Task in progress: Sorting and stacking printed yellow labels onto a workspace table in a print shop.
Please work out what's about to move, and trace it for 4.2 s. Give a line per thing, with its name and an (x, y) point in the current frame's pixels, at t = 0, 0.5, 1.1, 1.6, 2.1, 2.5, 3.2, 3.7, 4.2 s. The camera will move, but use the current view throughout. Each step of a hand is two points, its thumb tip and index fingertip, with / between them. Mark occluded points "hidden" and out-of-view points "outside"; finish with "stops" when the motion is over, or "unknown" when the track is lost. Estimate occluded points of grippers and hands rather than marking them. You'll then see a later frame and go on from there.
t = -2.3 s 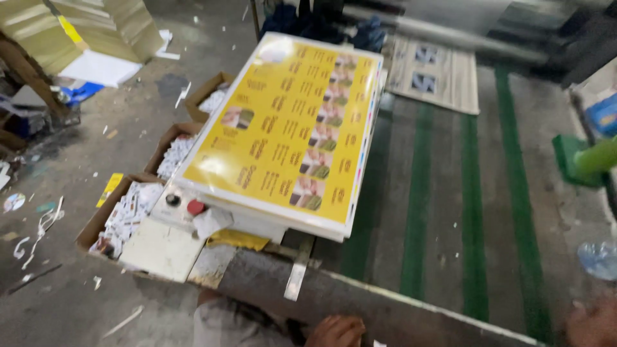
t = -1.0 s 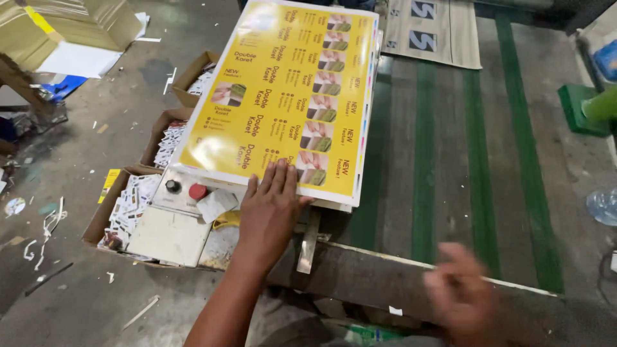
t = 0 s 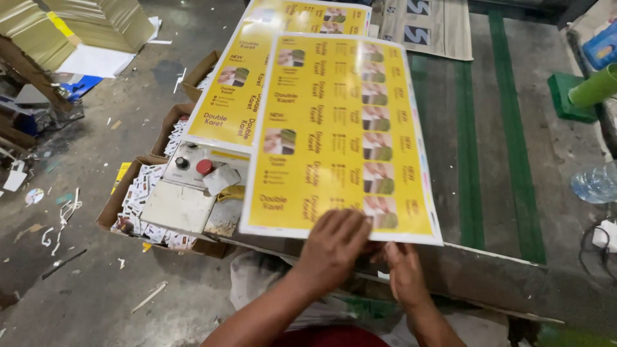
yellow printed label sheet: (339, 133) (374, 157) (444, 189) (420, 146) (416, 123) (418, 119) (420, 113) (421, 103) (421, 103)
left hand: (363, 241)/(365, 217) (367, 277)/(369, 253) (177, 162)/(169, 167) (190, 160)/(175, 161) (187, 163)/(175, 163) (186, 165)/(176, 163) (186, 166)/(171, 162) (184, 165)/(173, 164) (179, 165)/(171, 164)
right hand: (388, 248)/(381, 235) (425, 255)/(424, 241) (487, 267)/(494, 253) (450, 220)/(449, 220) (446, 193)/(448, 190) (445, 186)/(446, 184) (446, 177)/(446, 179) (443, 186)/(441, 189) (434, 229)/(440, 216)

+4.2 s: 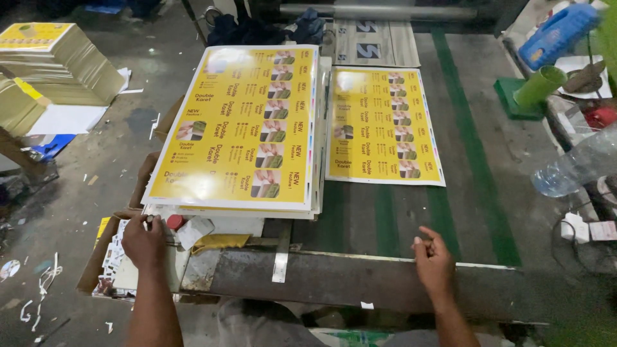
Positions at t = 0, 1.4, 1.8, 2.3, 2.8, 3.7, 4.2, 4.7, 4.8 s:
yellow printed label sheet: (382, 121) (374, 108) (359, 84) stops
black control knob: (148, 221) (155, 220) (153, 221) (151, 220) (150, 219) (154, 218) (145, 216) (162, 226) (162, 226)
left hand: (157, 220)/(148, 219) (166, 217)/(150, 216) (163, 216)/(149, 217) (159, 215)/(148, 219) (159, 215)/(148, 219) (163, 214)/(151, 216) (155, 209)/(139, 210) (254, 222)/(223, 197) (269, 225)/(233, 192)
right hand: (418, 243)/(422, 230) (367, 168)/(379, 151) (368, 189)/(379, 168) (386, 267)/(389, 251) (379, 266)/(379, 256) unknown

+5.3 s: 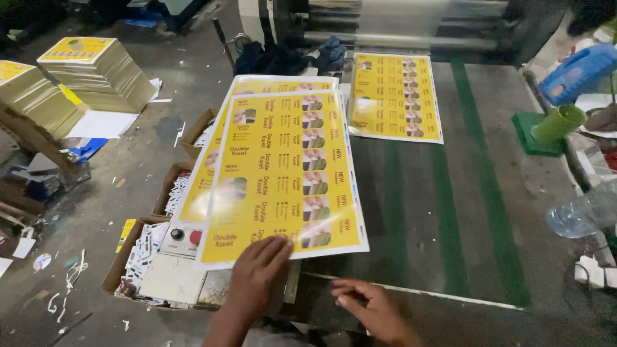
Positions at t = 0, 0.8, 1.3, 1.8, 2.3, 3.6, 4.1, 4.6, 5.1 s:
yellow printed label sheet: (281, 172) (398, 210) (405, 206) (402, 183) (397, 115) stops
yellow printed label sheet: (270, 86) (270, 86) (270, 149) (271, 149) (296, 177) hidden hidden (396, 241) (397, 235)
black control knob: (177, 234) (177, 234) (177, 234) (177, 234) (177, 234) (170, 223) (168, 227) (165, 235) (165, 235)
left hand: (288, 263)/(290, 243) (315, 246)/(302, 221) (292, 243)/(287, 223) (293, 240)/(291, 225) (333, 259)/(336, 250) (178, 221)/(174, 225) (176, 225)/(167, 229) (173, 233)/(165, 233) (172, 234)/(166, 232)
right hand: (343, 302)/(336, 285) (445, 304)/(440, 295) (438, 292)/(431, 292) (427, 251)/(425, 253) (389, 282)/(383, 272) unknown

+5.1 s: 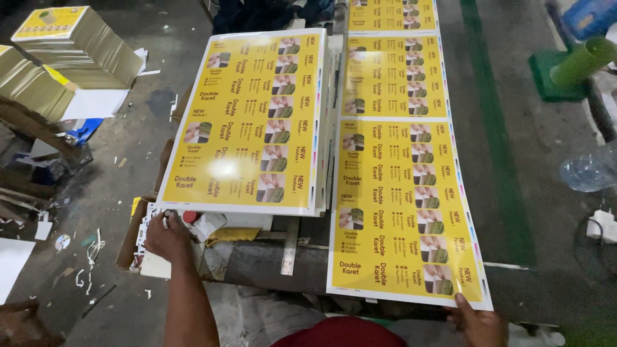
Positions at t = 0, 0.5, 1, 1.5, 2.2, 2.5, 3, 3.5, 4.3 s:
yellow printed label sheet: (402, 204) (402, 205) (401, 206) (400, 203) (402, 194) (399, 181) (391, 61) stops
left hand: (172, 216)/(165, 215) (173, 214)/(166, 216) (173, 216)/(166, 218) (173, 216)/(165, 218) (175, 217)/(162, 219) (175, 216)/(163, 220) (176, 214)/(160, 218) (176, 219)/(143, 215) (282, 220)/(276, 195)
right hand: (462, 300)/(460, 301) (461, 300)/(459, 298) (461, 301)/(458, 301) (460, 297)/(458, 296) (456, 289)/(451, 296) (452, 264)/(450, 271) (459, 269)/(456, 262) (438, 276)/(437, 264) (408, 271)/(409, 255)

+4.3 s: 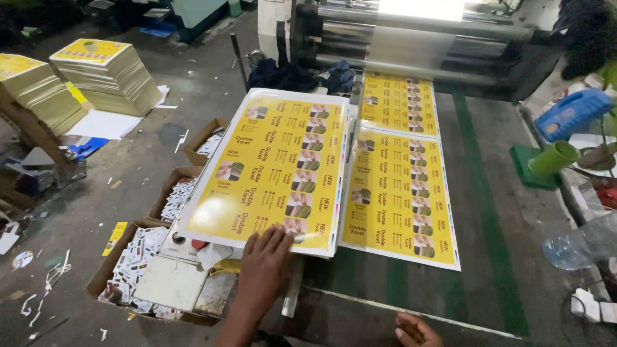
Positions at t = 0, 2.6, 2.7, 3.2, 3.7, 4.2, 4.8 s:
yellow printed label sheet: (273, 169) hidden hidden hidden (406, 255) (413, 227) (425, 147)
left hand: (290, 258)/(289, 233) (282, 247)/(281, 231) (283, 247)/(281, 230) (287, 250)/(281, 235) (284, 260)/(277, 243) (284, 258)/(280, 242) (283, 251)/(281, 240)

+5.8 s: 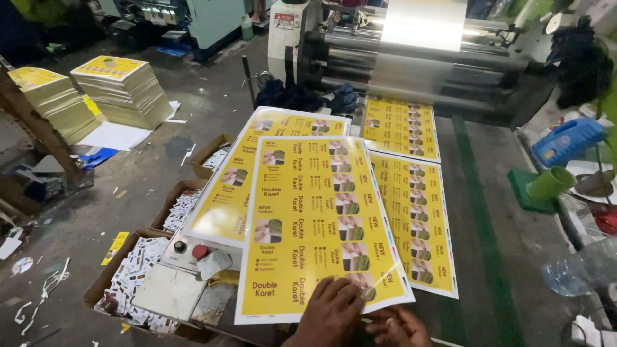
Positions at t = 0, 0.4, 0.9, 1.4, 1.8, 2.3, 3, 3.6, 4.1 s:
yellow printed label sheet: (318, 224) (330, 232) (378, 258) (417, 278) (416, 288) (412, 286) (407, 281) (402, 277) (402, 255)
yellow printed label sheet: (236, 178) (236, 178) (236, 178) (280, 176) (290, 178) stops
left hand: (361, 315)/(363, 297) (377, 333)/(376, 308) (306, 260)/(300, 239) (295, 270)/(283, 243) (285, 252)/(288, 238) (292, 264)/(294, 250) stops
right hand: (391, 322)/(384, 306) (401, 320)/(398, 309) unknown

